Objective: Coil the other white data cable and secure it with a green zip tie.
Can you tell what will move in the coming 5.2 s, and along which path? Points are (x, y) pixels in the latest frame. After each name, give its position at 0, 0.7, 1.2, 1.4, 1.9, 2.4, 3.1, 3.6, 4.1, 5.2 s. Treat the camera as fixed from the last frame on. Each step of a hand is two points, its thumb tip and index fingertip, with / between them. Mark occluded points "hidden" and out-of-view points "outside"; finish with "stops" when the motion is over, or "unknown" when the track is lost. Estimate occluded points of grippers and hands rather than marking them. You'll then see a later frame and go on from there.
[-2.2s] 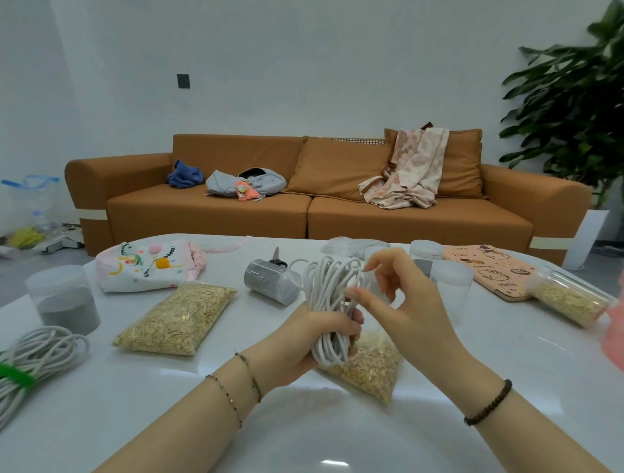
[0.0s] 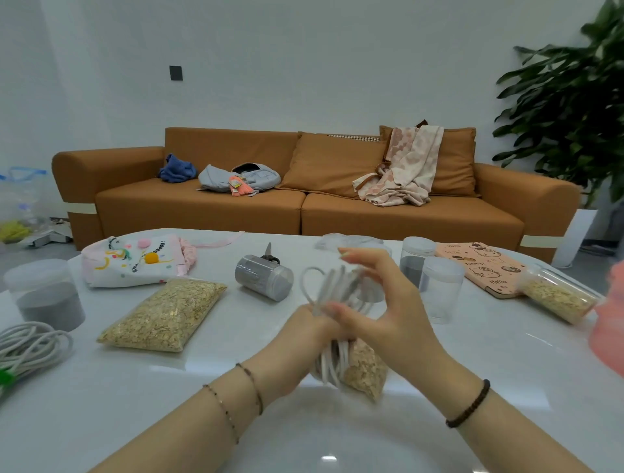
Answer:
coiled white data cable: (337, 317) (323, 301) (323, 301) (338, 317) (359, 339) (362, 339) (222, 377) outside outside (166, 280)
green zip tie: hidden hidden hidden hidden hidden outside outside outside outside (259, 346)
left hand: (362, 328)/(360, 335) (350, 310)/(358, 306) (349, 311)/(348, 308) (369, 340)/(367, 333) (391, 370)/(391, 366) (375, 388)/(372, 379) (238, 414)/(222, 410) outside outside (207, 299)/(199, 291)
right hand: (320, 304)/(338, 255) (307, 379)/(327, 246) (312, 367)/(318, 257) (336, 307)/(339, 241) (330, 293)/(342, 295) (359, 298)/(380, 316) (228, 299)/(223, 330) (75, 376)/(34, 385) outside (249, 268)/(239, 265)

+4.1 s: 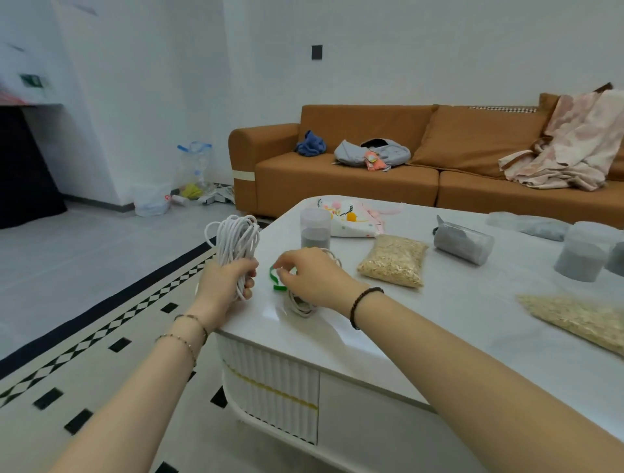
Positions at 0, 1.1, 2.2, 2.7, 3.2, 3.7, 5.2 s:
coiled white data cable: (237, 250) (458, 229) (565, 256) (582, 249) (575, 235) (604, 235) (558, 260)
green zip tie: (276, 280) (549, 289) (582, 262) outside (595, 242) (614, 240) (586, 235)
left hand: (256, 265)/(256, 265) (490, 247)/(486, 240) (596, 293)/(572, 263) (600, 248)/(589, 255) (576, 230)/(601, 241) (603, 230)/outside (563, 270)/(546, 260)
right hand: (281, 268)/(277, 268) (535, 227)/(527, 223) (587, 261)/(589, 261) (597, 247)/(610, 261) (616, 242)/(619, 260) outside/(603, 256) (599, 243)/(593, 259)

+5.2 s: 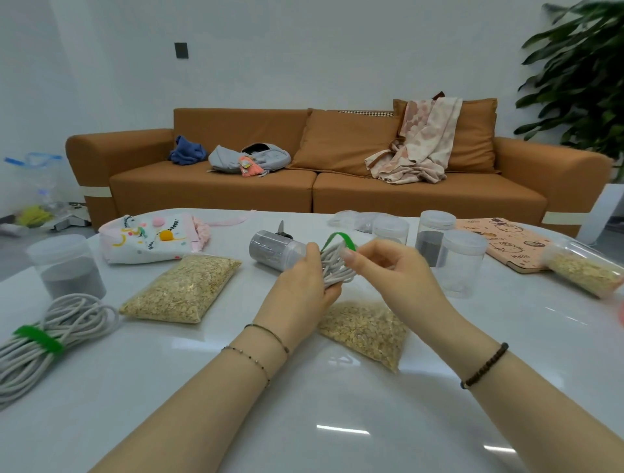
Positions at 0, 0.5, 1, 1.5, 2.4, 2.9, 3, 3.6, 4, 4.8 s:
coiled white data cable: (333, 265) (326, 244) (317, 246) (337, 253) (337, 242) (332, 240) (333, 239) (339, 241) (340, 243) (346, 245)
green zip tie: (341, 236) (322, 255) (325, 255) (348, 251) (351, 245) (347, 245) (349, 243) (353, 245) (353, 248) (355, 251)
left hand: (339, 275)/(321, 267) (321, 256)/(307, 254) (320, 253)/(326, 260) (344, 262)/(353, 269) (349, 243)/(359, 246) (344, 234)/(355, 247) (344, 233)/(358, 246) (342, 238)/(354, 241) (343, 242)/(353, 238) (346, 242)/(351, 240)
right hand: (342, 246)/(346, 264) (343, 262)/(352, 281) (349, 259)/(364, 277) (381, 243)/(388, 255) (366, 243)/(372, 261) (366, 241)/(371, 259) (368, 240)/(372, 258) (375, 238)/(378, 250) (375, 243)/(379, 253) (370, 249)/(372, 258)

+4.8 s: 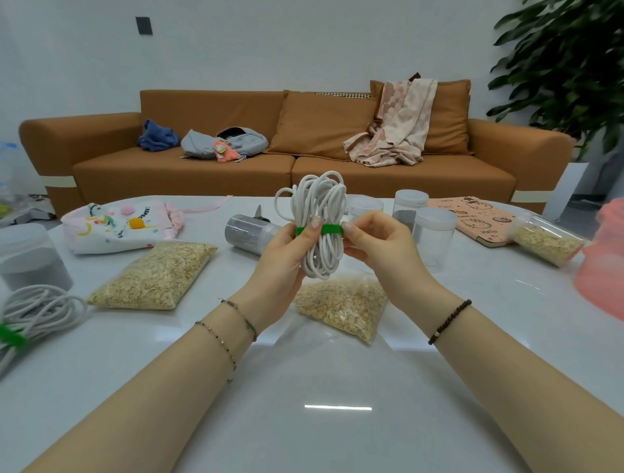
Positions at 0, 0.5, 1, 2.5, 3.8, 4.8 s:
coiled white data cable: (321, 224) (318, 221) (313, 234) (309, 228) (322, 226) (329, 236)
green zip tie: (330, 229) (328, 224) (305, 240) (303, 235) (313, 236) (312, 236)
left hand: (320, 221)/(326, 219) (318, 222)/(326, 227) (327, 235)/(317, 235) (323, 223)/(306, 225) (323, 234)/(322, 221) (325, 241)/(305, 226)
right hand: (345, 227)/(347, 236) (343, 224)/(349, 231) (339, 241)/(342, 243) (338, 234)/(336, 234) (331, 241)/(330, 227) (331, 248)/(327, 239)

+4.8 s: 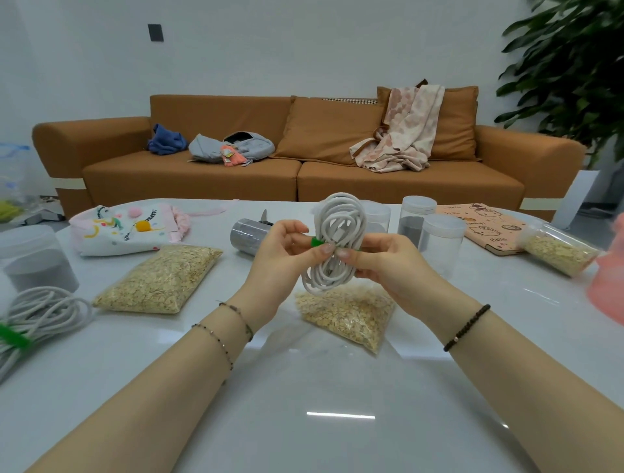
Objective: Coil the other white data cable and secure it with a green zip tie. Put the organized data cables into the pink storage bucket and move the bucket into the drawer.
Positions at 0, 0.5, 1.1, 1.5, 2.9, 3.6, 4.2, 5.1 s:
coiled white data cable: (335, 242) (333, 234) (326, 237) (322, 242) (137, 325) (105, 345) (75, 370) (75, 370)
green zip tie: (318, 242) (334, 239) (326, 240) (321, 241) (166, 309) (140, 336) (124, 331) (124, 331)
pink storage bucket: (609, 275) (609, 275) (609, 275) (609, 275) (609, 275) (609, 275) (609, 275) outside
left hand: (331, 247)/(310, 232) (323, 227)/(326, 226) (311, 232)/(300, 238) (303, 228)/(301, 234) (121, 300)/(135, 310) (109, 348)/(113, 335) (361, 338)/(350, 346) outside
right hand: (337, 254)/(333, 244) (347, 244)/(334, 248) (344, 245)/(330, 247) (335, 244)/(333, 251) (161, 309)/(183, 320) (146, 343)/(145, 361) (395, 328)/(379, 341) outside

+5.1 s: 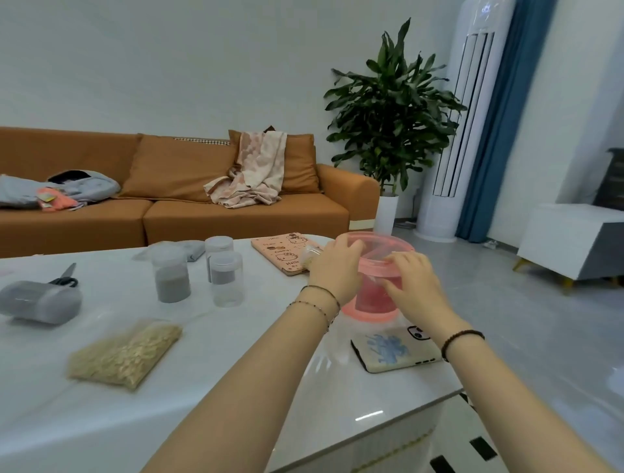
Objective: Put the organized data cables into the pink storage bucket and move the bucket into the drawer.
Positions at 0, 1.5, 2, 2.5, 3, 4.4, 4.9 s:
pink storage bucket: (375, 276) outside outside stops
left hand: (356, 269)/(359, 253) outside outside outside outside outside outside
right hand: (380, 278)/(384, 267) outside outside outside/(90, 321) outside/(53, 349) outside/(42, 360) outside/(23, 365)

